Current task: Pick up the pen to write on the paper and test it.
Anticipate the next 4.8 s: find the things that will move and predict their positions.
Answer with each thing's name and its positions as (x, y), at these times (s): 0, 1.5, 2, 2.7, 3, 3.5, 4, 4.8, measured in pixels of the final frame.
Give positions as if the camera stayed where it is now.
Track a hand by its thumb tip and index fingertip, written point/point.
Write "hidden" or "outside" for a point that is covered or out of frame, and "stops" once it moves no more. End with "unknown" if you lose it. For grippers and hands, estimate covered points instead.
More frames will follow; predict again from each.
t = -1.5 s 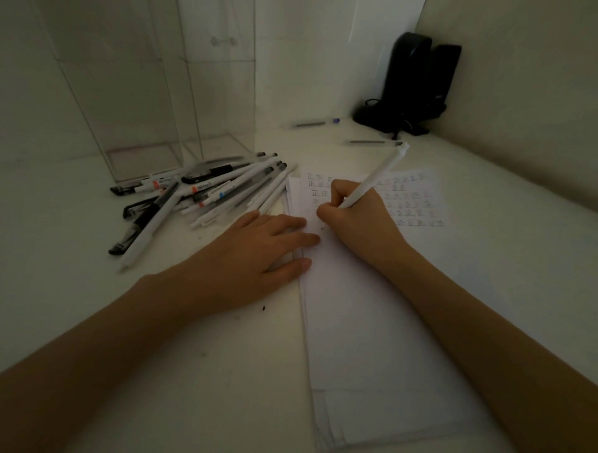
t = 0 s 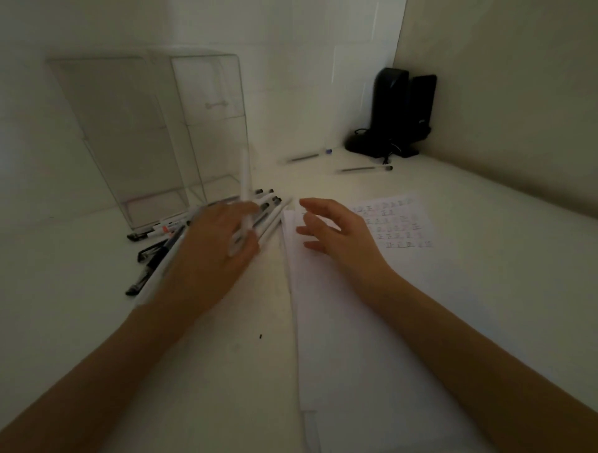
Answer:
clear pen with black end: (363, 169) (348, 196) (377, 240) (395, 226) (424, 218) (374, 221) (363, 217) (367, 215)
left hand: (255, 227)/(258, 207) (319, 217)/(298, 187) (347, 246)/(336, 249) (339, 243)/(318, 228) (333, 287)/(319, 248) (327, 286)/(323, 256) (326, 283)/(334, 256) (326, 280)/(333, 254)
right hand: (307, 212)/(297, 199) (355, 191)/(351, 194) (352, 241)/(356, 243) (377, 219)/(360, 226) (376, 209)/(380, 219) (333, 231)/(347, 237) (328, 228)/(342, 235) (331, 226)/(346, 233)

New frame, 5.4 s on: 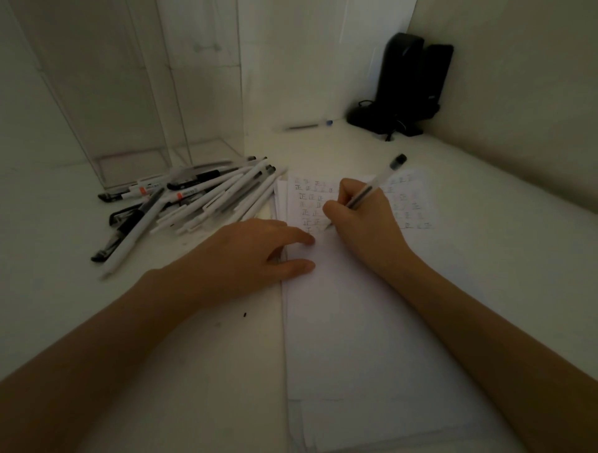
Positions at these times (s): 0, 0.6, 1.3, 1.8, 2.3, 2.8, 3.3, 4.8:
clear pen with black end: (366, 191) (372, 192) (362, 194) (349, 202) (193, 161) (201, 167) stops
clear pen with blue end: (307, 125) (307, 125) (307, 125) (307, 125) (307, 125) (307, 125) (308, 130) (377, 206)
left hand: (316, 258)/(323, 231) (297, 223)/(290, 191) (301, 224)/(291, 216) (305, 237)/(297, 230) (161, 171)/(150, 154) (330, 258)/(328, 215) (317, 241)/(327, 222) (337, 215)/(334, 218)
right hand: (327, 199)/(344, 210) (335, 177)/(347, 199) (325, 179)/(326, 203) (302, 193)/(307, 218) (324, 173)/(320, 176) (336, 136)/(327, 138) (312, 130)/(306, 122) (386, 201)/(386, 203)

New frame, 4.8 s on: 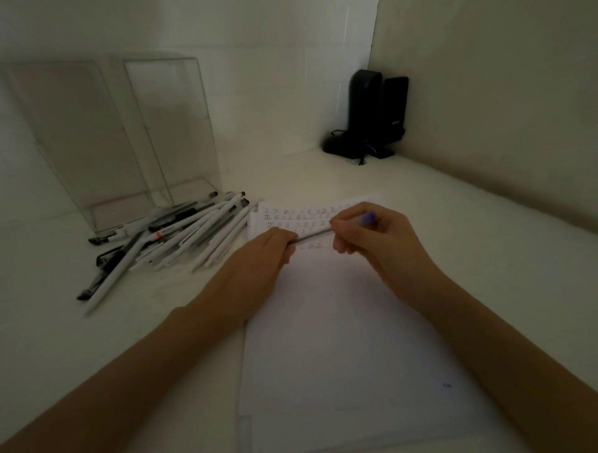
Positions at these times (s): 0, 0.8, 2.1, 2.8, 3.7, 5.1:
clear pen with blue end: (329, 230) (364, 228) (319, 216) (321, 215) (324, 214) hidden
left hand: (294, 241)/(296, 243) (280, 261)/(260, 234) (286, 268)/(299, 253) (285, 265)/(300, 251) (273, 240)/(268, 219) (247, 233)/(238, 218)
right hand: (333, 225)/(334, 228) (327, 222)/(323, 234) (293, 230)/(309, 234) (292, 230)/(308, 236) (299, 197)/(300, 221) (370, 214)/(384, 204)

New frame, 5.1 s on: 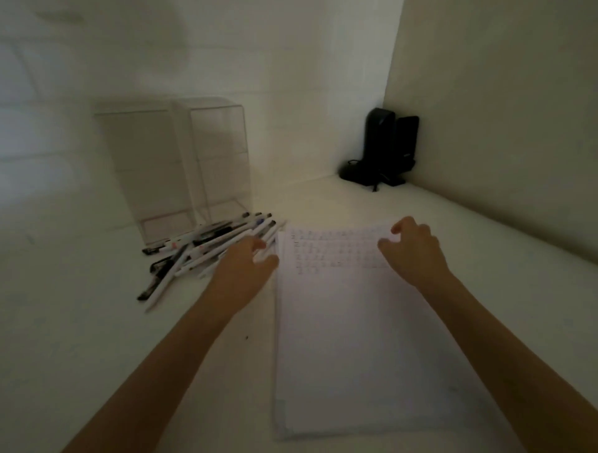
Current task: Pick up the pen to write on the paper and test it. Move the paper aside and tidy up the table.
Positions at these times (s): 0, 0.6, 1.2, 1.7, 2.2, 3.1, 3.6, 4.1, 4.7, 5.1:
stack of white paper: (360, 318) (353, 317) (470, 254) (443, 236) stops
pile of black and white pens: (206, 248) (206, 248) (206, 248) (206, 248) (208, 250) (334, 285) (351, 291) (334, 264) stops
transparent lidded storage box: (148, 173) (148, 173) (148, 173) (148, 173) (148, 173) (148, 173) (148, 173) (148, 173) (150, 181) (166, 207)
left hand: (275, 249)/(267, 237) (309, 266)/(290, 251) (417, 252)/(405, 232) (284, 236)/(270, 218) (191, 243)/(168, 237) (326, 268)/(319, 274) (271, 249)/(270, 253) (167, 219)/(150, 205) (153, 207)/(101, 162) (176, 244)/(103, 190)
right hand: (380, 237)/(393, 229) (391, 270)/(399, 266) (480, 219)/(482, 203) (310, 229)/(305, 207) (211, 230)/(213, 216) (327, 249)/(312, 251) (323, 240)/(332, 246) (279, 205)/(289, 205) (176, 221)/(177, 188) (198, 233)/(201, 199)

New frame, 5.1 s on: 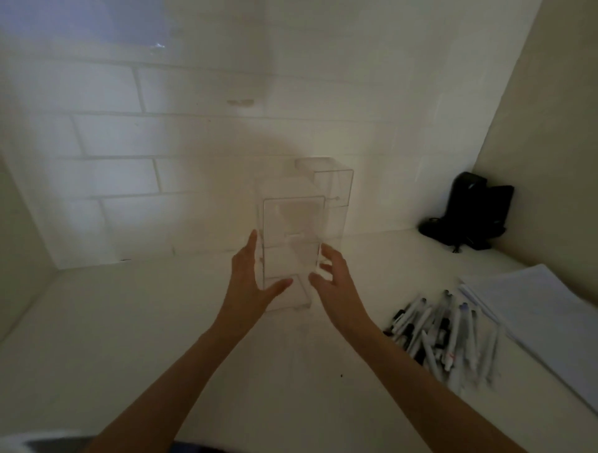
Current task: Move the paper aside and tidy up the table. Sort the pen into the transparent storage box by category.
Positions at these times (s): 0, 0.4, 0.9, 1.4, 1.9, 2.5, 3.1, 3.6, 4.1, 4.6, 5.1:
transparent lidded storage box: (290, 248) (289, 245) (290, 245) (280, 234) (283, 233) (294, 234) (286, 229) stops
transparent lidded storage box: (327, 210) (327, 210) (327, 210) (326, 209) (355, 227) stops
left hand: (292, 279)/(250, 228) (305, 280)/(260, 221) (302, 279)/(257, 220) (296, 262)/(248, 211) (296, 263)/(249, 212) (314, 257)/(265, 223) (358, 273)/(336, 241) (354, 257)/(324, 225) (350, 262)/(321, 228) (420, 321)/(398, 307) (401, 313)/(392, 307)
right hand: (310, 273)/(315, 245) (321, 241)/(324, 195) (320, 188)/(320, 154) (298, 212)/(353, 192) (331, 215)/(391, 201) (366, 221)/(372, 213) (368, 228)/(369, 218) (388, 212)/(389, 174) (382, 201)/(381, 172) (456, 320)/(478, 322) (461, 328)/(471, 336)

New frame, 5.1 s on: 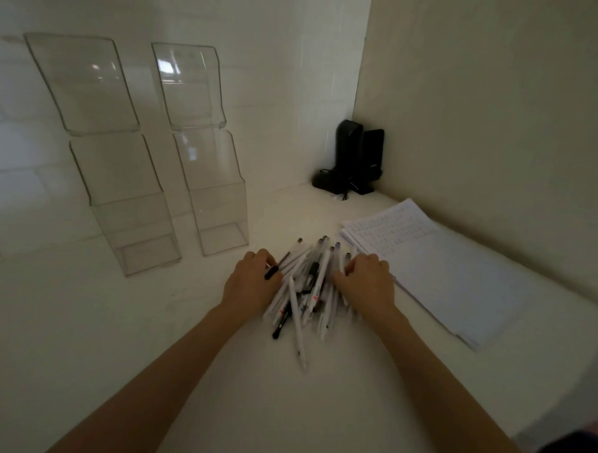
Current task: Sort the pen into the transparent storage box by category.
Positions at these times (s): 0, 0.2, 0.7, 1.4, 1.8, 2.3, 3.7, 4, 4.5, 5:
clear pen with black cap: (283, 259) (280, 253) (234, 222) (113, 153) (139, 231) stops
white pen: hidden (349, 287) (316, 237) (218, 141) (218, 178) (218, 223) stops
clear pen with black cap: hidden hidden (269, 271) (269, 271) (269, 271) (272, 273) (229, 252) (190, 214) (171, 155) (65, 117)
white pen: hidden hidden hidden hidden hidden hidden (256, 249) (219, 198) (220, 220) (220, 220)
pair of clear and black pens: hidden hidden hidden hidden hidden hidden (307, 248) (304, 248) (302, 214) (204, 102)
left hand: (280, 268)/(273, 264) (276, 259)/(267, 266) (231, 226)/(249, 224) (110, 154)/(99, 145) (219, 226)/(218, 225) (279, 265)/(269, 266) (253, 253)/(252, 257) (217, 207)/(214, 207) (188, 143)/(191, 145) (74, 109)/(81, 101)
right hand: (335, 269)/(346, 274) (337, 266)/(345, 276) (317, 235)/(302, 237) (207, 139)/(212, 142) (291, 194)/(289, 195) (301, 253)/(321, 257) (288, 248)/(306, 245) (285, 249)/(297, 252) (286, 206)/(278, 215) (197, 91)/(200, 99)

